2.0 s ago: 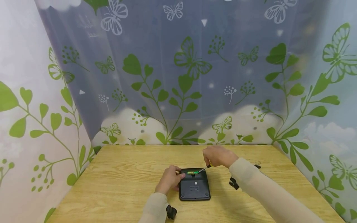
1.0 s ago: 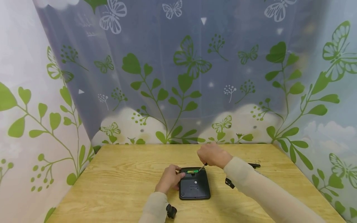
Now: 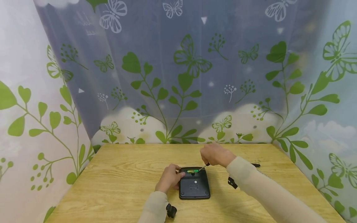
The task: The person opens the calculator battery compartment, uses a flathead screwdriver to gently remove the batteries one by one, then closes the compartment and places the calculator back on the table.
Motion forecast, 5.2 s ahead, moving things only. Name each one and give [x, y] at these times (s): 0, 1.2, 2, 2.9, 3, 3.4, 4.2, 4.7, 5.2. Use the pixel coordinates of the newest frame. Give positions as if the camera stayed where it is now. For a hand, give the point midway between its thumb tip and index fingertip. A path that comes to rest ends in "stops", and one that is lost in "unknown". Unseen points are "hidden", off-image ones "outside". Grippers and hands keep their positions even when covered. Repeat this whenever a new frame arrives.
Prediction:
yellow-handled flathead screwdriver: [209, 164] [211, 165] [209, 163] [210, 164] [211, 165] [212, 165] [214, 161] [220, 156] [226, 154]
right hand: [207, 160] [210, 161] [208, 159] [209, 160] [210, 161] [211, 163] [211, 158] [218, 153] [224, 151]

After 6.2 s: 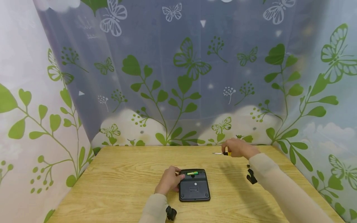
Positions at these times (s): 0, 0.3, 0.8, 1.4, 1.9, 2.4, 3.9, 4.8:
yellow-handled flathead screwdriver: [226, 156] [227, 156] [224, 159] [222, 161] [221, 163] [222, 164] [222, 163] [221, 160]

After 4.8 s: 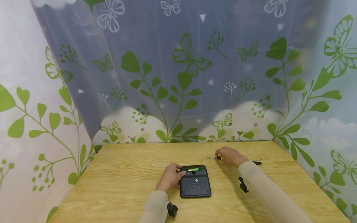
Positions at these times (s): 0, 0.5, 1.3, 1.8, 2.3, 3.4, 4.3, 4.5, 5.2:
right hand: [217, 156] [215, 152] [202, 156] [197, 159] [195, 161] [193, 163] [191, 165] stops

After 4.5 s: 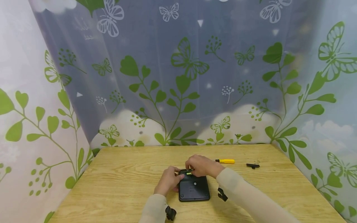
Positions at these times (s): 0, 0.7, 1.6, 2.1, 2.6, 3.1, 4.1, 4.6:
green battery: [191, 173] [191, 173] [190, 173] [190, 173] [190, 172] [191, 171] [196, 170] [199, 169]
right hand: [189, 169] [190, 169] [190, 171] [189, 171] [189, 171] [189, 170] [196, 169] [200, 169]

